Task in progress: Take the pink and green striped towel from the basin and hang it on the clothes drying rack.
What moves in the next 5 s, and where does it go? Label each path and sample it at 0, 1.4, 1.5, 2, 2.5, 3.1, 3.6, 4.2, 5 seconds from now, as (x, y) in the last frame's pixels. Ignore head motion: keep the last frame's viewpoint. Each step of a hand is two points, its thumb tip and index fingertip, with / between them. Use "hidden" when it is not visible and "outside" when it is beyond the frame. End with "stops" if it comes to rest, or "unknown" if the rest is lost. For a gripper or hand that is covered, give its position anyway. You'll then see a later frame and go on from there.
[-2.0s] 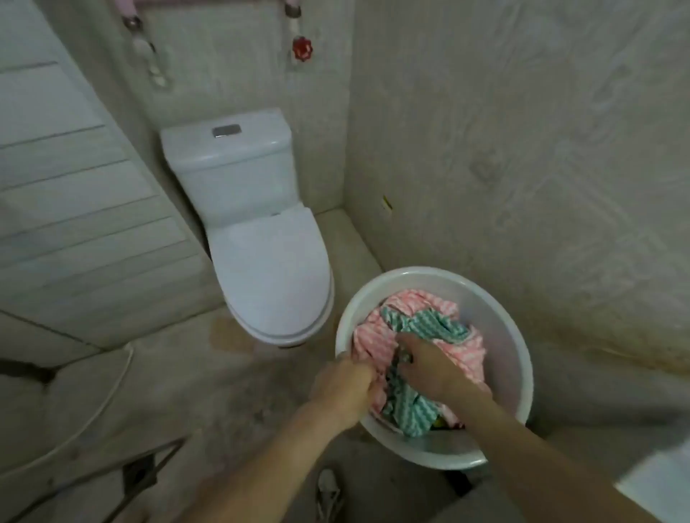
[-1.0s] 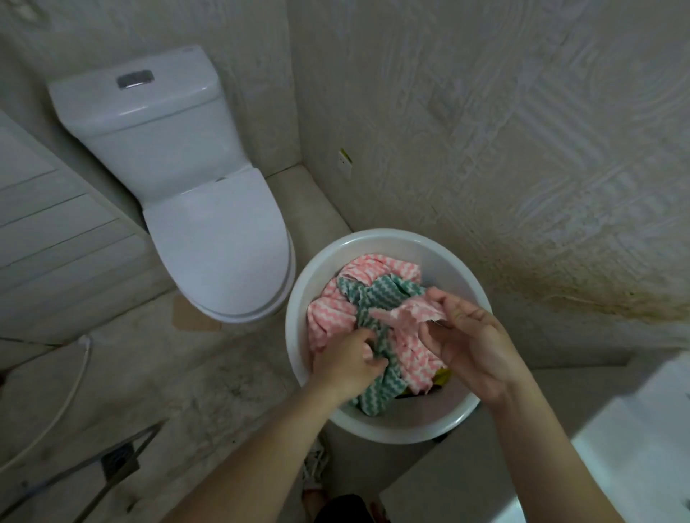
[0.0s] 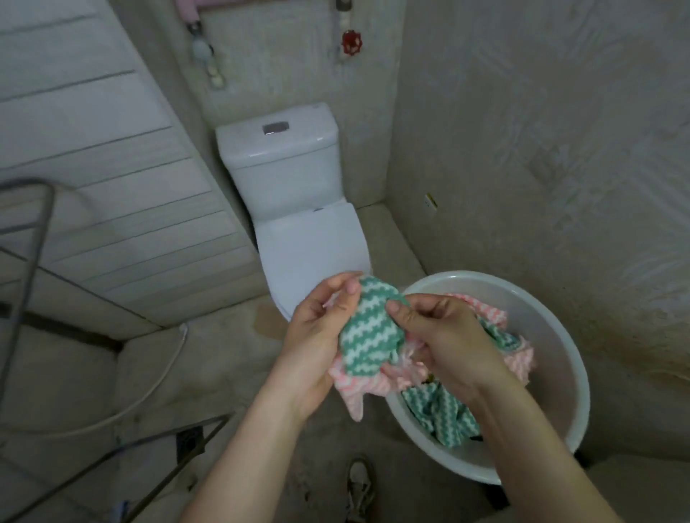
green zigzag striped towel: (372, 327) outside outside outside outside outside outside outside outside
pink zigzag striped towel: (355, 389) outside outside hidden outside outside outside outside hidden
pink zigzag striped towel: (408, 369) outside outside outside outside hidden hidden hidden outside
left hand: (366, 286)/(371, 279) outside outside outside outside outside outside outside unknown
right hand: (389, 301)/(379, 317) outside outside outside outside outside outside outside unknown

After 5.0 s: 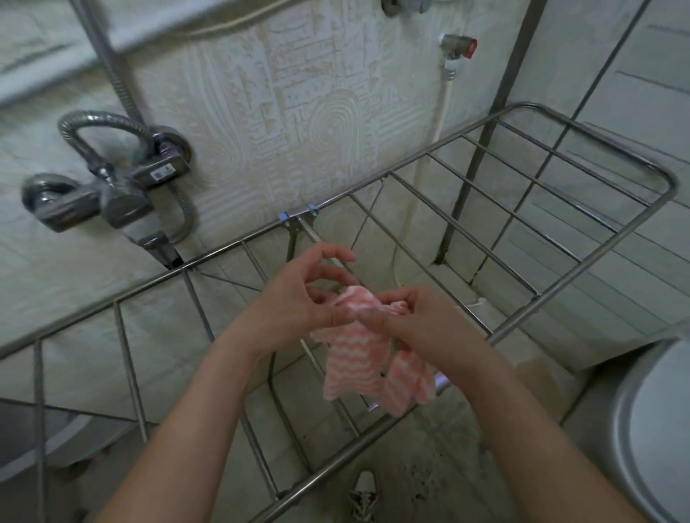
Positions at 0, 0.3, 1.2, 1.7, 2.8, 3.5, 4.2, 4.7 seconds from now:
pink zigzag striped towel: (354, 347) (319, 320) (323, 227) (337, 256) (314, 240) stops
pink zigzag striped towel: (409, 380) (403, 361) (423, 251) (403, 262) hidden (387, 228) (409, 243) (387, 257)
left hand: (358, 322)/(356, 261) (321, 318)/(310, 313) (282, 225)/(289, 208) (295, 249)/(310, 238) (328, 251)/(334, 244) (387, 237)/(377, 230) (417, 255)/(404, 249) (396, 233)/(388, 229)
right hand: (356, 312)/(352, 311) (360, 312)/(368, 310) (390, 192)/(391, 192) (368, 214)/(366, 216) (330, 251)/(339, 252) (402, 194)/(394, 182) (412, 201)/(418, 189) (417, 253)/(415, 248)

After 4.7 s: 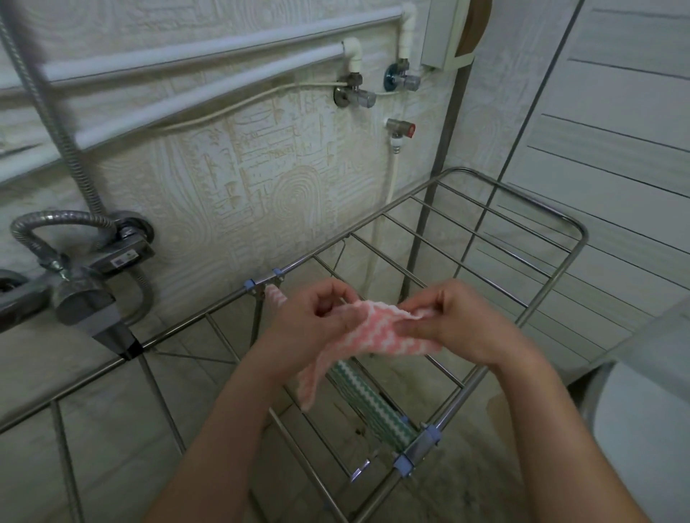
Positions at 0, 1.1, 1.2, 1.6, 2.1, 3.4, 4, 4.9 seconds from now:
pink zigzag striped towel: (364, 336) (417, 344) (422, 348) (435, 335) (431, 344) (442, 363) stops
left hand: (370, 312)/(362, 306) (375, 295)/(372, 307) (376, 294)/(376, 301) (410, 297)/(404, 302) (422, 312)/(424, 289) (421, 330)/(425, 322) (681, 445)/outside outside
right hand: (391, 326)/(388, 322) (454, 343)/(438, 347) (457, 342)/(438, 344) (466, 344)/(465, 365) (480, 354)/(476, 339) (479, 372)/(468, 361) outside outside

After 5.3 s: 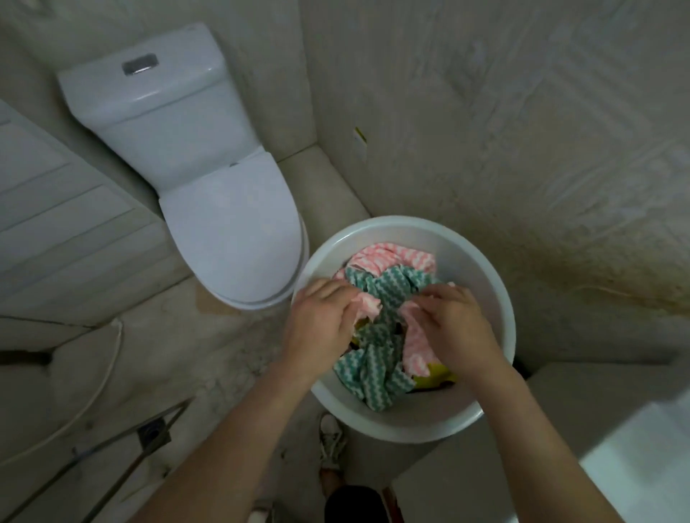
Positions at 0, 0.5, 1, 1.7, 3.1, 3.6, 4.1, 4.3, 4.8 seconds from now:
pink zigzag striped towel: (418, 340) (393, 330) (360, 366) outside hidden hidden hidden hidden outside
green zigzag striped towel: (377, 350) (386, 372) (333, 312) outside outside outside outside outside outside
pink zigzag striped towel: (364, 307) (335, 336) (289, 382) hidden hidden hidden hidden hidden outside
left hand: (354, 299)/(359, 292) (376, 370)/(369, 379) (297, 295)/(309, 301) outside unknown
right hand: (413, 307)/(411, 302) (404, 332)/(399, 324) (342, 313)/(333, 332) outside unknown

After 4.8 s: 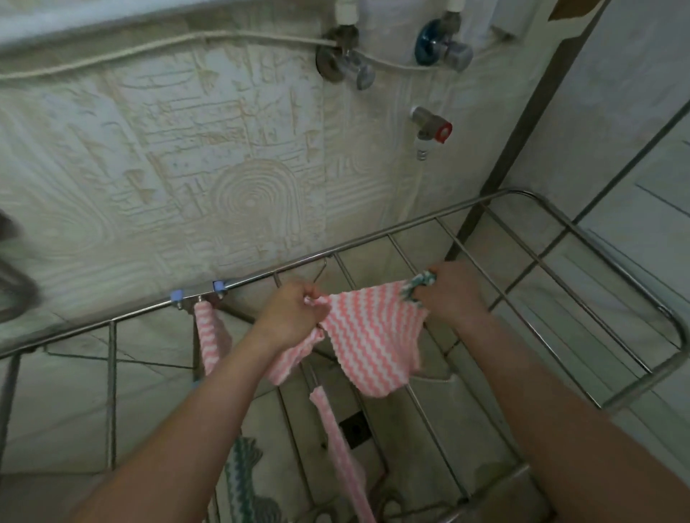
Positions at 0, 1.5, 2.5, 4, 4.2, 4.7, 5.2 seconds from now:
pink zigzag striped towel: (373, 336) (363, 275) (313, 285) stops
green zigzag striped towel: (419, 285) (370, 296) (396, 300) (318, 353) (319, 315) (294, 317) (297, 341)
pink zigzag striped towel: (291, 358) hidden (329, 290) (227, 390) (255, 306) (143, 404) (222, 384)
left hand: (327, 305)/(324, 311) (342, 258)/(340, 252) (344, 262)/(340, 233) (316, 314)/(300, 315) (299, 319)/(271, 311) (224, 305)/(220, 310) (239, 305)/(240, 315)
right hand: (415, 291)/(420, 289) (354, 293)/(364, 295) (388, 277)/(385, 277) (328, 305)/(330, 296) (336, 304)/(337, 300) (365, 262)/(352, 264) (325, 288)/(320, 289)

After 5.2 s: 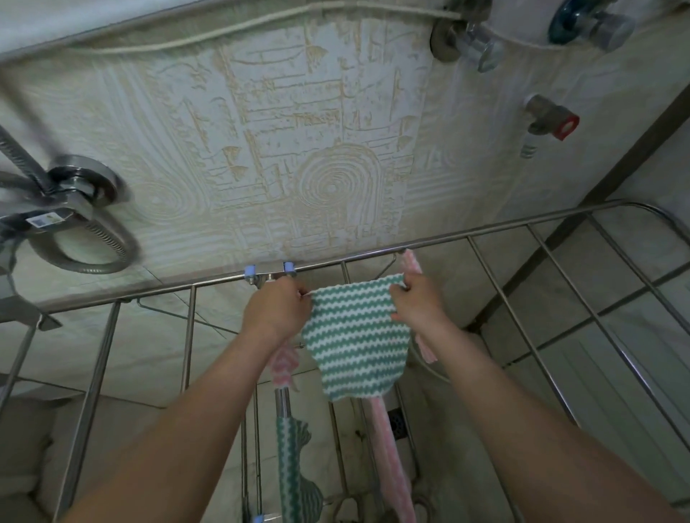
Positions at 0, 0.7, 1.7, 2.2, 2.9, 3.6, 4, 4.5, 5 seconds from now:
green zigzag striped towel: (357, 336) (354, 315) (357, 376) stops
pink zigzag striped towel: (281, 364) hidden (320, 319) (343, 325) (352, 338) (402, 340) (388, 332) (475, 396) outside
left hand: (306, 291)/(305, 300) (363, 337)/(352, 288) (315, 305)/(306, 267) (310, 357)/(297, 335) (313, 307)/(332, 305) (411, 339)/(403, 323) (354, 316)/(336, 317) (422, 352)/(427, 333) (548, 491)/(579, 522)
right hand: (394, 287)/(387, 287) (355, 330)/(349, 328) (331, 325)/(325, 308) (384, 297)/(380, 294) (440, 284)/(430, 298) (415, 238)/(408, 262) (526, 260)/(519, 273) (561, 361)/(576, 320) outside

